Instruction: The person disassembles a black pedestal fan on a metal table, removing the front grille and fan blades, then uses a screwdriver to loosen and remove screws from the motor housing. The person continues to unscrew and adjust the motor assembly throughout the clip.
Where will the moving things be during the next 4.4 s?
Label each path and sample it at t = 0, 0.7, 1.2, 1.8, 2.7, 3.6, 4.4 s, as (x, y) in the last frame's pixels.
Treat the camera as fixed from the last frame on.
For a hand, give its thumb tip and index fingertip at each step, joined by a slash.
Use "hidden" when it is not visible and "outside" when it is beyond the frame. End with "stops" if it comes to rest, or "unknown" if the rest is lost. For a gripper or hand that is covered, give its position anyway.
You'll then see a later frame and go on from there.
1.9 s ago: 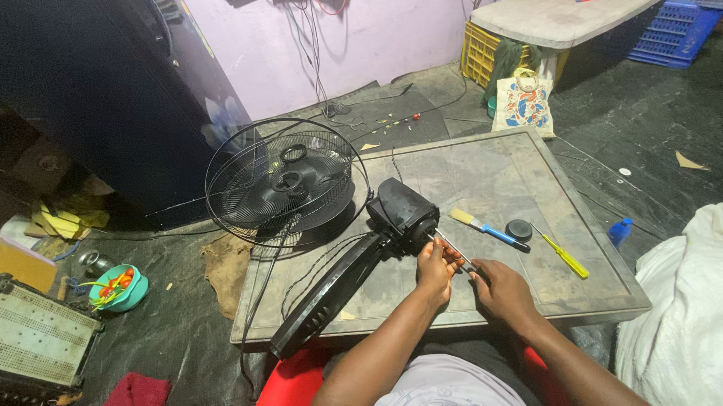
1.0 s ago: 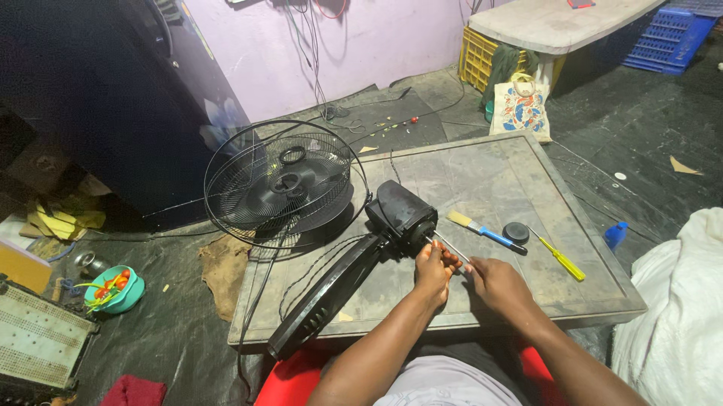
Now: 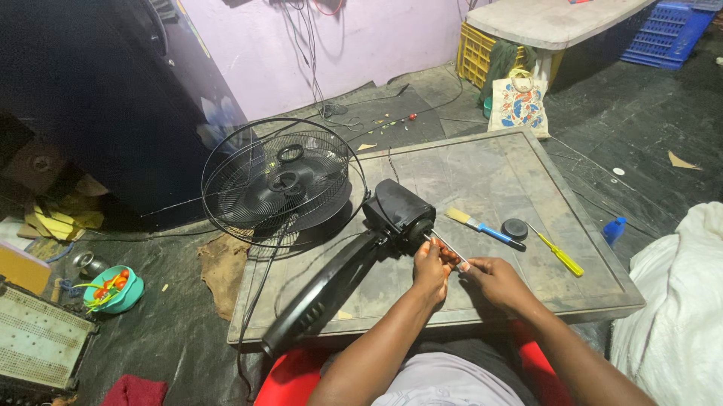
green-handled screwdriver: (461, 259) (463, 259) (464, 258) (464, 251) (463, 256) (460, 259) (479, 264)
left hand: (433, 239)/(442, 246) (431, 238)/(441, 244) (431, 237)/(441, 244) (431, 238)/(441, 246) (433, 239)/(442, 247) (433, 240)/(442, 247) (447, 243)/(450, 250)
right hand: (463, 268)/(459, 267) (460, 275)/(462, 270) (467, 274)/(470, 262) (474, 271)/(472, 253) (469, 261)/(471, 267) (464, 269)/(466, 273) (485, 269)/(494, 267)

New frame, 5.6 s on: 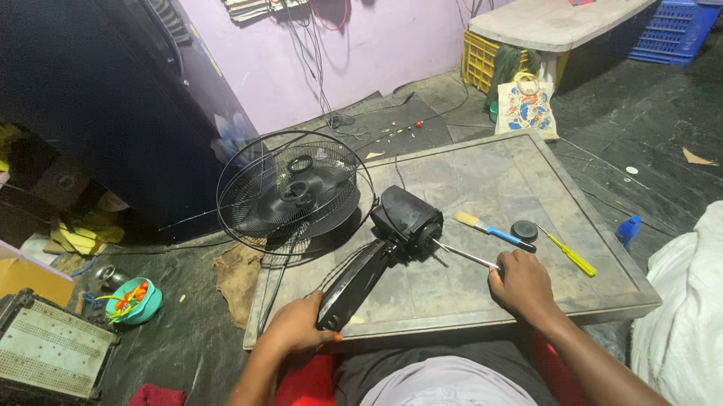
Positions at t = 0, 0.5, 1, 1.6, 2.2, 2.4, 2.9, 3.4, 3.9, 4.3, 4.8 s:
black fan motor with stand: (381, 254) (375, 244) (379, 237) (385, 240) (388, 241) (400, 229) (362, 260) (359, 264) (357, 265) (356, 270) (356, 272)
green-handled screwdriver: (486, 264) (484, 263) (487, 265) (516, 245) (438, 187) (407, 184) (404, 185) (395, 190) (395, 188) (389, 191) (385, 201)
left hand: (334, 340)/(318, 302) (314, 313)/(308, 270) (308, 301)/(310, 264) (322, 302)/(319, 263) (376, 262)/(368, 230) (409, 245)/(391, 217) (405, 245)/(394, 234) (405, 247)/(391, 238) (403, 251)/(391, 239) stops
right hand: (491, 269)/(500, 266) (490, 270)/(499, 265) (497, 278)/(499, 262) (525, 247)/(528, 239) (450, 144)/(431, 169) (407, 140)/(397, 163) (405, 141)/(395, 162) (395, 148)/(387, 169) (392, 147)/(384, 168) (386, 150)/(381, 171) (376, 160)/(373, 180)

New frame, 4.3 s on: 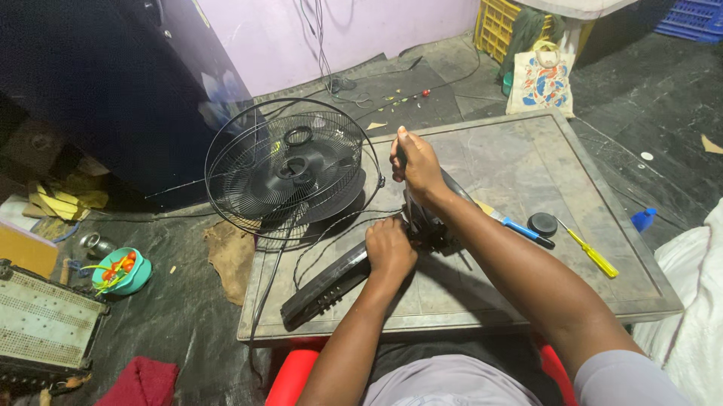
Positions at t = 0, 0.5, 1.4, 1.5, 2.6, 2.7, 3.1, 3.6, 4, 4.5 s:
black fan motor with stand: (361, 261) (361, 264) (364, 290) (414, 267) (414, 267) (414, 267) (414, 267) (381, 288) stops
green-handled screwdriver: (404, 178) (399, 190) (442, 212) (451, 213) (458, 209) (457, 207) (459, 209) (452, 213) (459, 209) (461, 217)
grey metal table: (468, 239) (468, 239) (468, 239) (468, 239) (436, 224) (435, 223) (452, 219) stops
left hand: (408, 246)/(399, 228) (411, 243)/(402, 225) (439, 297)/(414, 260) (363, 255)/(338, 229) (231, 327)/(247, 334) (231, 331)/(238, 340) (260, 296)/(238, 284) (447, 279)/(433, 256) (462, 275)/(447, 257) (456, 272)/(442, 255)
right hand: (404, 130)/(396, 154) (392, 142)/(386, 166) (449, 160)/(437, 183) (462, 159)/(448, 180) (472, 155)/(455, 178) (470, 156)/(454, 180) (464, 158)/(453, 182) (431, 185)/(437, 197) (468, 173)/(447, 171) (454, 167)/(450, 177)

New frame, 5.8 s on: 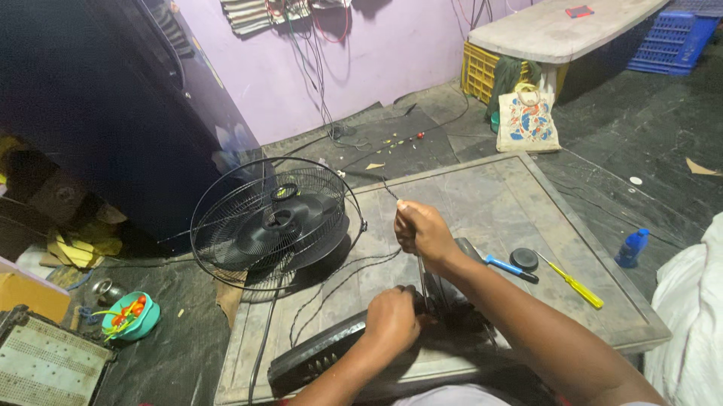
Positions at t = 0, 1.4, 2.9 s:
black fan motor with stand: (359, 330) (407, 246) (408, 244)
green-handled screwdriver: (419, 259) (415, 202) (410, 207)
left hand: (430, 317)/(408, 301) (421, 257)/(394, 248) (424, 255)/(400, 242)
right hand: (400, 204)/(410, 227) (394, 155)/(408, 177) (399, 202)/(400, 189)

